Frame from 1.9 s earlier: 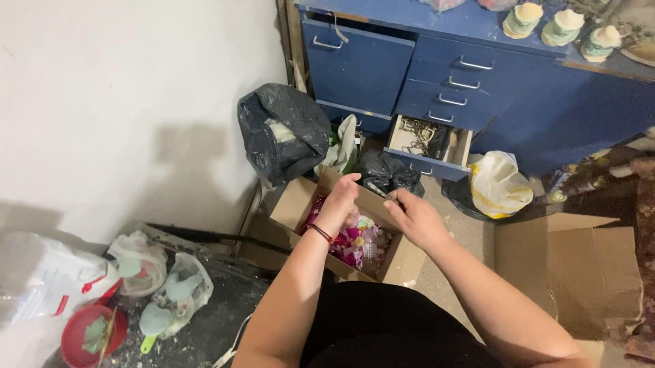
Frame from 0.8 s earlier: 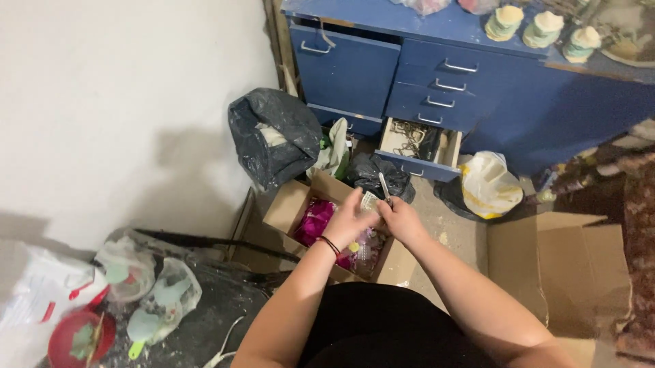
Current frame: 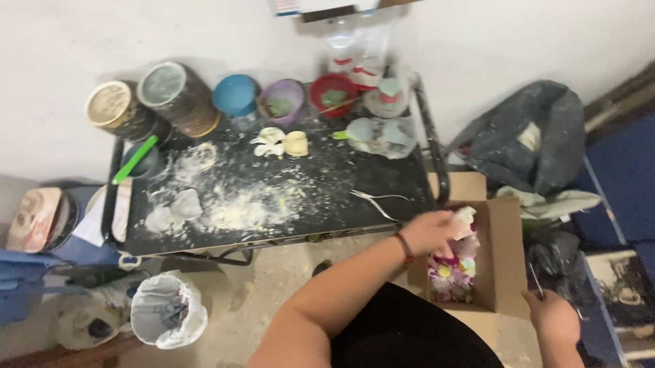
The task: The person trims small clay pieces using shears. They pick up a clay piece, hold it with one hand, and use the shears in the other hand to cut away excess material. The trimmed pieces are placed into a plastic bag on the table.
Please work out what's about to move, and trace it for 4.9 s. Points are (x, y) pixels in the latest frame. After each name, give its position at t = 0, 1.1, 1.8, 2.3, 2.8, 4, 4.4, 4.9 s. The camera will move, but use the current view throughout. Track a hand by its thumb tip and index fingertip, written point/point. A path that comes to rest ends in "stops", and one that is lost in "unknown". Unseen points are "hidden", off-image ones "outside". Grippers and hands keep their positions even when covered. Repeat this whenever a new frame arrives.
yellow perforated impression tray: (464, 219) (292, 142) (277, 139) stops
thin metal carving tool: (542, 291) (376, 165) stops
small heap of plaster crumbs: hidden (290, 192) (290, 192) (290, 192) (290, 192) (266, 209) (257, 209) (264, 207)
left hand: (461, 227)/(458, 225) (285, 169)/(297, 157) (262, 178)/(270, 160) (232, 234)/(238, 223) (226, 252)/(233, 241) (278, 253)/(293, 252) (277, 249)/(297, 249) (264, 242)/(294, 249)
right hand: (524, 294)/(530, 303) (318, 162)/(322, 137) (299, 213)/(326, 175) (270, 202)/(286, 161) (277, 188)/(285, 154) (244, 231)/(277, 191) (250, 214)/(260, 173) (274, 199)/(275, 178)

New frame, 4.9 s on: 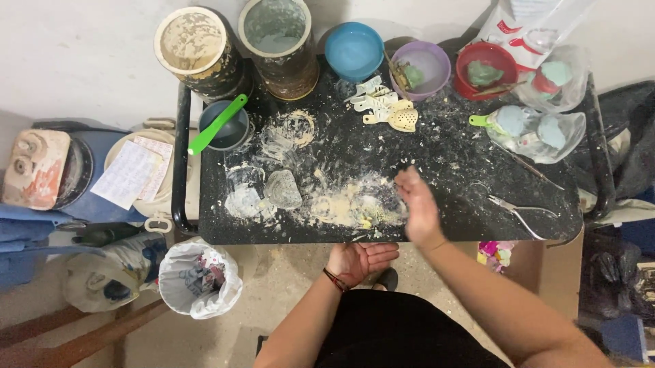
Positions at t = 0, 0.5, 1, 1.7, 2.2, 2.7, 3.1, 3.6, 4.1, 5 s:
light blue dental cast: (552, 132) (552, 132) (552, 132) (552, 132) (552, 132) (552, 132) (546, 127) (579, 171) (460, 172) (462, 186)
grey translucent impression tray: hidden hidden hidden hidden hidden hidden hidden (555, 163) (459, 188) (462, 190)
small heap of plaster crumbs: (387, 204) (367, 212) (362, 264) hidden hidden hidden hidden hidden hidden hidden
left hand: (356, 233)/(392, 246) (356, 235)/(387, 245) (365, 250)/(373, 253) (554, 256)/(518, 258) (647, 345)/(629, 319) (512, 215)/(512, 189) (442, 191)/(438, 181) (464, 181)/(467, 169) (458, 193)/(458, 168) (468, 211)/(457, 163)
right hand: (410, 199)/(402, 170) (373, 170)/(352, 172) (422, 248)/(392, 252) outside/(599, 365) (558, 322)/(562, 323) (545, 171)/(554, 155) (533, 133)/(545, 131) (612, 174)/(572, 165) (495, 198)/(487, 174) (481, 195)/(470, 192)

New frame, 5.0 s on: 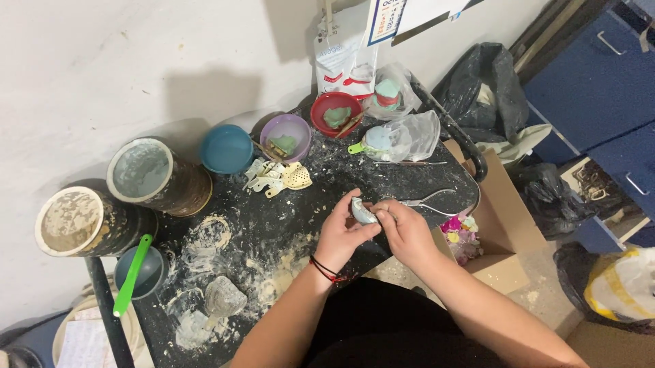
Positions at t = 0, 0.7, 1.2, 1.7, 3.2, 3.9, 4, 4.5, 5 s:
grey translucent impression tray: (367, 213) (372, 213) (367, 217) (363, 220) (344, 213) (365, 210) (364, 208) (360, 203) hidden
left hand: (380, 228)/(356, 191) (381, 232)/(361, 204) (381, 221)/(354, 196) (380, 237)/(354, 183) (352, 204)/(353, 189) (361, 215)/(350, 184) (363, 216)/(348, 183) (364, 218)/(342, 186) (377, 232)/(357, 189)
right hand: (381, 210)/(373, 212) (382, 210)/(376, 215) (384, 199)/(379, 204) (396, 203)/(387, 177) (367, 232)/(367, 212) (387, 208)/(378, 199) (388, 203)/(379, 191) (378, 223)/(372, 188) (379, 200)/(366, 199)

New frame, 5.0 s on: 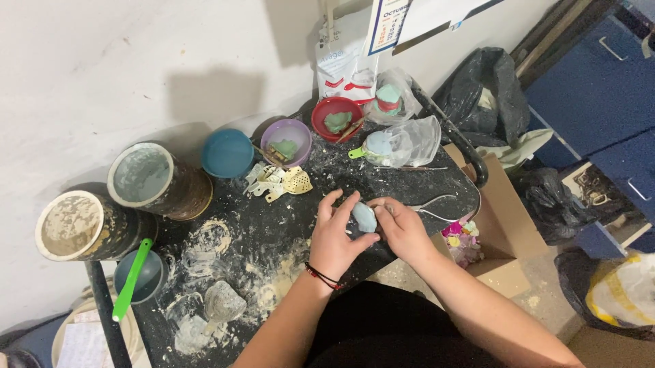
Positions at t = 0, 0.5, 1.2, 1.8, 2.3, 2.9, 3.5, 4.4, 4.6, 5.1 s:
light blue dental cast: (363, 217) (364, 219) (342, 219) (341, 212) (403, 213) (514, 218) (621, 249) (633, 213) (628, 205) (632, 206)
grey translucent impression tray: hidden hidden (390, 200) (370, 223) (365, 221) (358, 219) stops
white horseshoe-shaped impression mold: hidden hidden (337, 218) (337, 219) (400, 215) (512, 220) (617, 251) (630, 215) (628, 208) (631, 202)
left hand: (376, 238)/(356, 194) (378, 241)/(361, 198) (359, 240)/(344, 205) (355, 242)/(337, 187) (409, 242)/(397, 185) (511, 232)/(506, 190) (622, 254)/(620, 218) (643, 216)/(627, 189) (642, 200)/(628, 181) (621, 224)/(633, 185)
right hand: (378, 205)/(365, 204) (378, 208)/(368, 205) (399, 194)/(390, 194) (375, 221)/(373, 208) (413, 237)/(410, 216) (517, 246)/(529, 222) (623, 284)/(623, 258) outside/(648, 233) outside/(653, 206) (649, 221)/(642, 214)

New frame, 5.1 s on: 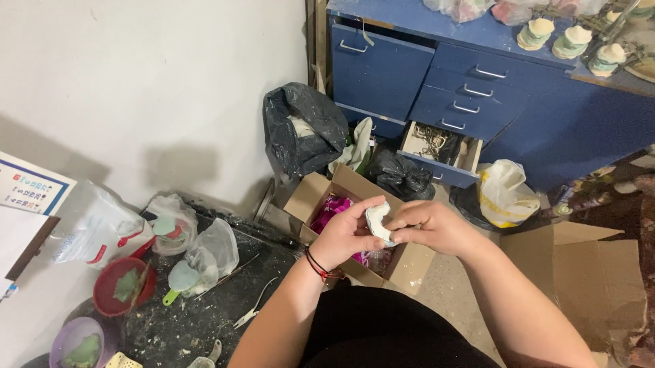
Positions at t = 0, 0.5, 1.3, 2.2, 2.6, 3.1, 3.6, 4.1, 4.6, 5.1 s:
light blue dental cast: (380, 225) (373, 217) (377, 229) (367, 213) stops
white horseshoe-shaped impression mold: (378, 222) (371, 214) (371, 223) (366, 211) (370, 211) (373, 213) (373, 214) (373, 213) (369, 213) (376, 206)
left hand: (384, 243)/(381, 196) (377, 237)/(372, 190) (377, 247)/(374, 198) (381, 237)/(363, 181) (390, 240)/(367, 184) (388, 237)/(368, 186) (388, 238)/(366, 188) (385, 241)/(368, 193) (386, 241)/(364, 191) (385, 234)/(363, 185)
right hand: (388, 241)/(385, 233) (382, 228)/(386, 224) (404, 213)/(406, 209) (373, 232)/(377, 221) (391, 229)/(394, 218) (389, 234)/(398, 223) (385, 237)/(391, 224) (390, 228)/(389, 216) (382, 229)/(386, 217) (388, 214)/(399, 211)

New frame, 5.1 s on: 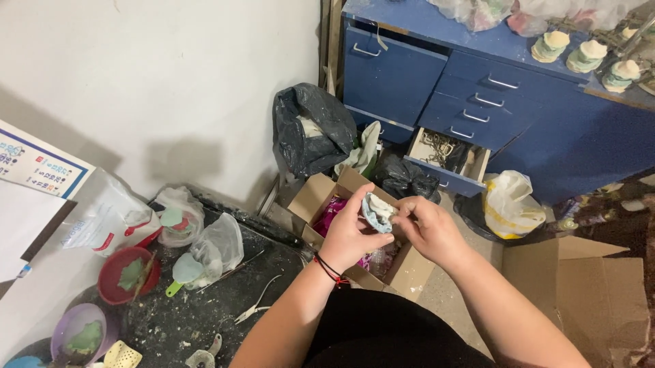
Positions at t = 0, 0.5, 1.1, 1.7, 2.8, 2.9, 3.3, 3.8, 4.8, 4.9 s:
metal cutting pliers (shears): (258, 304) (258, 304) (258, 304) (258, 304) (258, 304) (258, 304) (265, 295) (324, 317) (429, 248) (427, 243)
light blue dental cast: (374, 216) (359, 212) (383, 222) (398, 232) (346, 284) (325, 310) outside outside (431, 255) (428, 251)
white horseshoe-shaped impression mold: (383, 209) (407, 188) hidden hidden hidden hidden hidden hidden hidden hidden
left hand: (391, 238)/(371, 187) (373, 230)/(343, 180) (391, 252)/(382, 188) (400, 248)/(399, 206) (350, 294)/(341, 271) (328, 318)/(319, 297) outside (230, 362)/(251, 350) (422, 237)/(422, 253) (417, 234)/(416, 251)
right hand: (394, 217)/(405, 215) (416, 197)/(424, 195) (380, 235)/(383, 221) (390, 224)/(404, 242) (364, 251)/(356, 239) (340, 266)/(326, 255) (290, 285)/(292, 285) (341, 303)/(339, 314) (435, 284)/(416, 246) (435, 280)/(414, 246)

